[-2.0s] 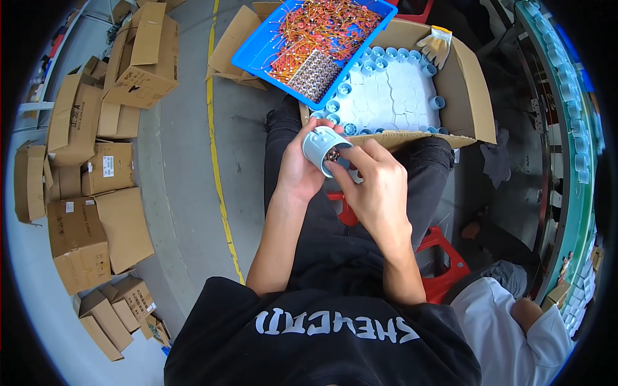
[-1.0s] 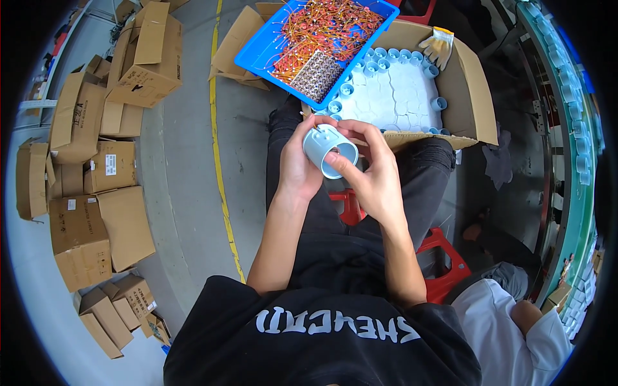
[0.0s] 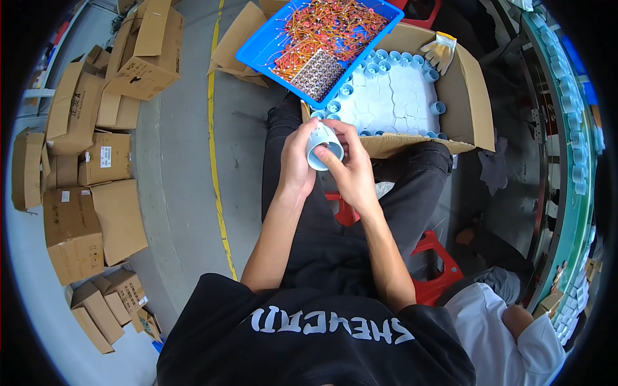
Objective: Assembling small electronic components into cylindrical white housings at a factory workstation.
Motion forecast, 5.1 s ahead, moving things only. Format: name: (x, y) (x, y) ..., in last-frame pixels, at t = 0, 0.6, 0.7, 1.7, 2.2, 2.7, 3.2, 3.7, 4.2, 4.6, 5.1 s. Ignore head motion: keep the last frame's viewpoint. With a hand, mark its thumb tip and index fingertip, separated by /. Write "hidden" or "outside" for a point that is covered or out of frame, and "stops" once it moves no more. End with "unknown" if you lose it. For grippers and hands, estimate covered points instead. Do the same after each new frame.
light blue cylindrical housing: (323, 148) (336, 150) (336, 151) (347, 157) (356, 144) (418, 133) (575, 165) hidden hidden hidden hidden
small motor with orange wires: hidden hidden hidden (340, 146) (350, 134) hidden hidden hidden hidden hidden hidden
light blue cylindrical housing: hidden hidden hidden hidden hidden hidden hidden hidden (379, 81) (370, 100) (312, 139)
left hand: (312, 122)/(326, 124) (320, 122)/(334, 125) (321, 122)/(335, 125) (330, 125)/(357, 124) (340, 128)/(341, 121) (339, 123)/(341, 109) (340, 149)/(342, 148) (355, 144)/(353, 144) (341, 142)/(345, 145) (334, 125)/(347, 133) (304, 128)/(316, 130)
right hand: (316, 153)/(326, 125) (328, 155)/(338, 128) (328, 153)/(337, 129) (331, 175)/(355, 133) (339, 159)/(368, 129) (407, 134)/(434, 120) (571, 159)/(580, 166) (469, 113)/(471, 112) (376, 90)/(379, 83) (377, 109)/(381, 112) (349, 37)/(352, 30)

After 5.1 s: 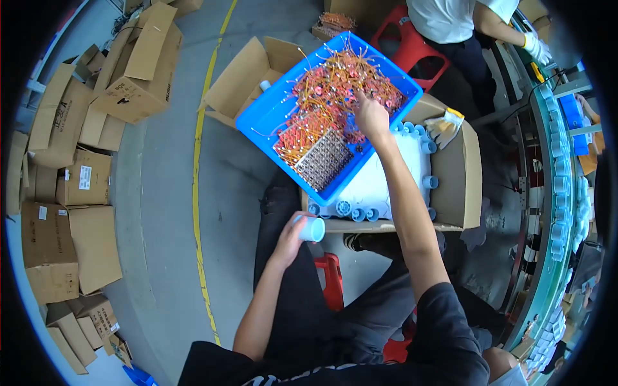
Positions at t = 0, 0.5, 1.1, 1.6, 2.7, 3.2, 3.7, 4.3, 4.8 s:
light blue cylindrical housing: (310, 229) (317, 228) (319, 248) (354, 316) (334, 290) (330, 281) (327, 287) (334, 288) (338, 282)
small motor with orange wires: hidden (365, 111) (383, 241) (402, 294) (397, 338) (416, 335) (371, 335) (370, 330) (360, 327)
left hand: (303, 217)/(314, 218) (310, 216)/(319, 217) (311, 238)/(325, 233) (367, 301)/(361, 300) (305, 265)/(337, 269) (303, 264)/(338, 263) (301, 250)/(343, 273) (313, 253)/(348, 271) (325, 254)/(341, 265)
right hand: (360, 111)/(363, 102) (359, 115)/(367, 112) (374, 245)/(378, 232) (401, 297)/(400, 281) (378, 340)/(400, 332) (394, 342)/(417, 328) (357, 335)/(374, 331) (357, 330)/(375, 326) (350, 329)/(362, 324)

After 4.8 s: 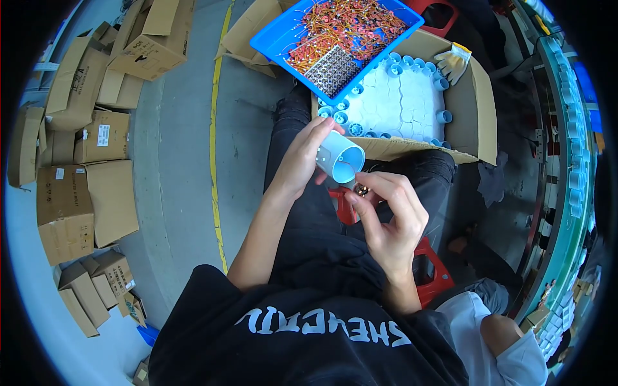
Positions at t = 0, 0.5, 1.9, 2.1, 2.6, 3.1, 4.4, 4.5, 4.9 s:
light blue cylindrical housing: (340, 156) (346, 154) (329, 147) (325, 145) (326, 146) (328, 147) (332, 148) (329, 147) (326, 141)
small motor with orange wires: (361, 189) (362, 178) (335, 152) (331, 151) (331, 151) (327, 149) stops
left hand: (324, 120)/(343, 140) (326, 120)/(341, 131) (299, 119)/(312, 124) (295, 118)/(309, 120) (299, 118)/(320, 124) (304, 121)/(328, 126) (327, 120)/(329, 133) (320, 113)/(334, 128) (310, 113)/(339, 119)
right hand: (351, 195)/(362, 179) (354, 184)/(365, 170) (339, 167)/(346, 152) (337, 164)/(345, 146) (332, 162)/(341, 150) (335, 155)/(359, 128) (322, 153)/(335, 131) (325, 149)/(342, 127) (332, 159)/(342, 146)

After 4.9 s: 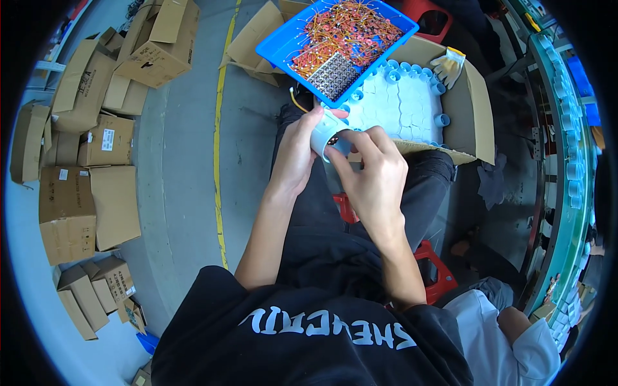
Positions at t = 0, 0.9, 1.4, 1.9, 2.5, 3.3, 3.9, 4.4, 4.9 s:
light blue cylindrical housing: (330, 135) (328, 133) (317, 135) (318, 141) (324, 142) (323, 139) (317, 125) (322, 127) (323, 126)
small motor with orange wires: (333, 139) (331, 134) (321, 140) (317, 142) hidden hidden (316, 126) (324, 130) (326, 130)
left hand: (315, 109)/(342, 116) (309, 103)/(341, 113) (298, 108)/(335, 114) (297, 109)/(332, 112) (307, 107)/(337, 114) (306, 101)/(330, 118) (298, 99)/(328, 101) (299, 100)/(329, 104) (302, 97)/(330, 108)
right hand: (336, 151)/(345, 138) (329, 144)/(343, 138) (325, 151)/(334, 136) (327, 150)/(343, 122) (315, 152)/(329, 122) (315, 148)/(333, 115) (331, 139)/(343, 121) (326, 140)/(337, 128) (326, 141)/(336, 131)

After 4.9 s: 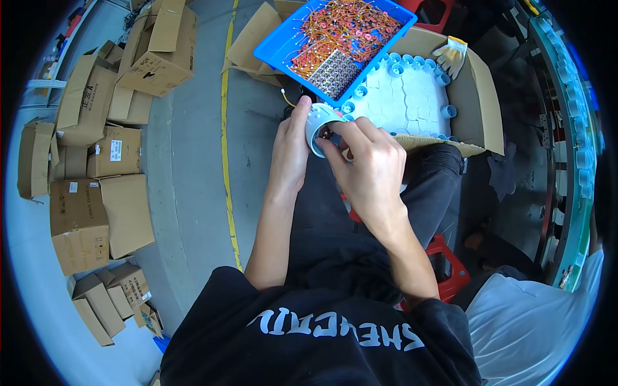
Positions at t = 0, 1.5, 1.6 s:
left hand: (300, 100)/(330, 109) (326, 134)/(313, 102) (327, 134)/(313, 101)
right hand: (326, 144)/(335, 133) (339, 137)/(346, 109) (339, 137)/(346, 109)

